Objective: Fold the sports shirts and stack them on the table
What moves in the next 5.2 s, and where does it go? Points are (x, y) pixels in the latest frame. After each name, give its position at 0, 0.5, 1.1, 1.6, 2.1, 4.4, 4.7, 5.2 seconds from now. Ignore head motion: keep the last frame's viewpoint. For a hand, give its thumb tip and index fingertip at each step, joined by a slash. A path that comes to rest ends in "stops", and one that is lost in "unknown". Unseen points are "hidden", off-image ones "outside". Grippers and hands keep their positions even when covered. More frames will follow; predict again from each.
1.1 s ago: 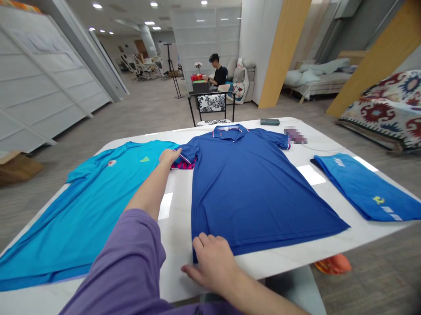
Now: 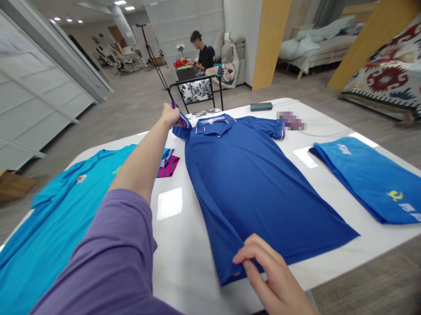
navy blue polo shirt: (250, 188) (268, 186) (238, 180) (227, 178) (229, 171) (250, 222) (244, 220) (235, 191)
left hand: (180, 110)/(174, 107) (235, 125)/(233, 124) (220, 160)/(213, 151) (216, 162)/(209, 153) (218, 161)/(211, 152) (216, 145)/(210, 145) (218, 141)/(208, 132) (239, 123)/(236, 124)
right hand: (246, 269)/(235, 266) (284, 258)/(283, 225) (195, 134)/(197, 133) (186, 126)/(189, 126) (229, 200)/(222, 180) outside (292, 304)/(280, 284) (262, 255)/(256, 220)

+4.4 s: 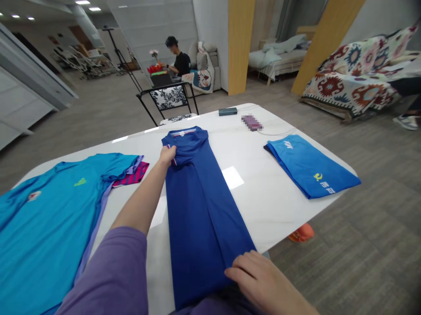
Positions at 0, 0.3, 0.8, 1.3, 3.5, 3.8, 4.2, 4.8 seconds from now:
navy blue polo shirt: (199, 210) (192, 208) (199, 189) (196, 202) (187, 187) (196, 190) (189, 192) (185, 219)
left hand: (178, 149)/(174, 149) (182, 145)/(172, 137) (205, 128)/(202, 128) (201, 158)/(197, 148) (152, 158)/(149, 160) (178, 166)/(175, 157) (178, 176)/(173, 163) (167, 285)/(171, 284)
right hand: (236, 285)/(223, 277) (224, 265)/(217, 253) (216, 238)/(211, 209) (215, 237)/(211, 210) (195, 142)/(203, 143) (190, 159)/(195, 150) (184, 166)/(190, 152) (231, 248)/(226, 247)

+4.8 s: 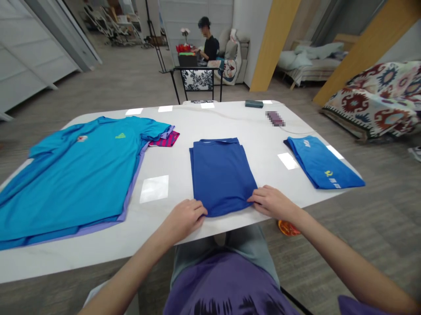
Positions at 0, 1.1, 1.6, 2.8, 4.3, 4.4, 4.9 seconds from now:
navy blue polo shirt: (220, 175) (227, 186) (223, 186) (330, 159) (317, 160) stops
left hand: (203, 215)/(205, 216) (225, 185)/(223, 172) (199, 158)/(185, 153) (308, 139)/(297, 128) (97, 214)/(99, 213) (93, 214)/(96, 212) (80, 220)/(82, 217)
right hand: (253, 203)/(248, 202) (232, 137)/(231, 138) (236, 149)/(243, 146) (342, 129)/(352, 121) (148, 141)/(151, 131) (147, 139)/(151, 133) (155, 125)/(154, 124)

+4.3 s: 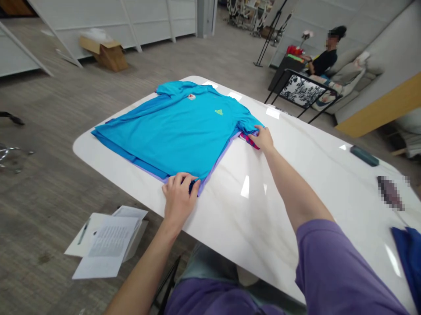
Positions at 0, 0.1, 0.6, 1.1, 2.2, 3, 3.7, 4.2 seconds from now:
turquoise T-shirt with green logo: (184, 131) (185, 131) (190, 134) (251, 196) (299, 230) (283, 224) (306, 205) (306, 205)
left hand: (198, 183)/(197, 182) (197, 182)/(197, 181) (200, 190)/(202, 187) outside (302, 168)/(293, 153) (306, 159)/(298, 151) (319, 174)/(317, 160) (288, 172)/(279, 163)
right hand: (250, 136)/(255, 127) (250, 133)/(254, 128) (268, 126)/(265, 124) (341, 172)/(334, 168) (359, 196)/(364, 188) (340, 175)/(339, 169) (345, 186)/(347, 175) (358, 290)/(364, 270)

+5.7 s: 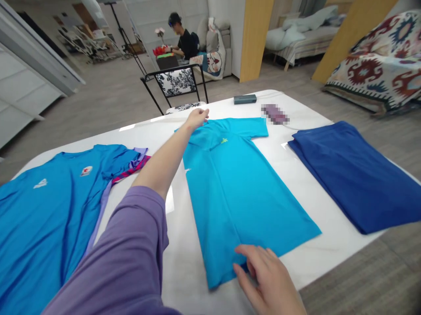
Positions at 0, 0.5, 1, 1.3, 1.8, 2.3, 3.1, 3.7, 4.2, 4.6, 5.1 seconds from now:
turquoise T-shirt with green logo: (243, 192) (223, 204) (220, 199) (214, 198) (223, 195) (230, 194) (220, 195) (253, 197) (252, 200) (224, 205) (223, 204)
left hand: (207, 112)/(206, 115) (202, 170)/(196, 158) (198, 170)/(191, 157) (197, 169)/(190, 157) (192, 167)/(185, 155) (193, 165)/(184, 154) (200, 171)/(191, 157) (277, 129)/(266, 126) (242, 106)/(242, 113) (190, 132)/(187, 137) (204, 126)/(199, 127)
right hand: (236, 277)/(230, 255) (190, 172)/(192, 169) (168, 133)/(174, 131) (163, 129)/(168, 127) (205, 139)/(210, 135) (205, 124)/(208, 124) (215, 285)/(208, 243) (321, 230)/(327, 230) (324, 242)/(324, 240) (273, 274)/(255, 274) (266, 256)/(256, 243)

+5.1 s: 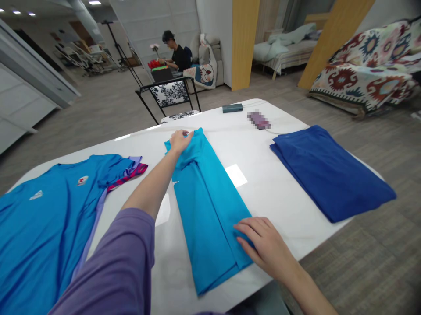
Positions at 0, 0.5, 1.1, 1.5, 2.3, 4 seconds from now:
turquoise T-shirt with green logo: (207, 206) (204, 210) (201, 205) (194, 251) (183, 241) (371, 163)
left hand: (191, 137)/(187, 138) (203, 131)/(200, 131) (204, 216)/(202, 197) outside (135, 225)/(142, 219) (336, 134)/(314, 122)
right hand: (241, 246)/(233, 236) (240, 238)/(232, 226) (238, 253)/(233, 232) outside/(242, 291) (208, 201)/(211, 196) outside

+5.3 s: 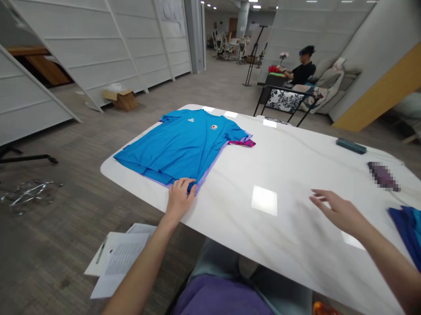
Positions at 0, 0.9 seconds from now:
left hand: (195, 187)/(195, 181) (186, 181)/(185, 182)
right hand: (297, 190)/(295, 186) (236, 130)/(234, 127)

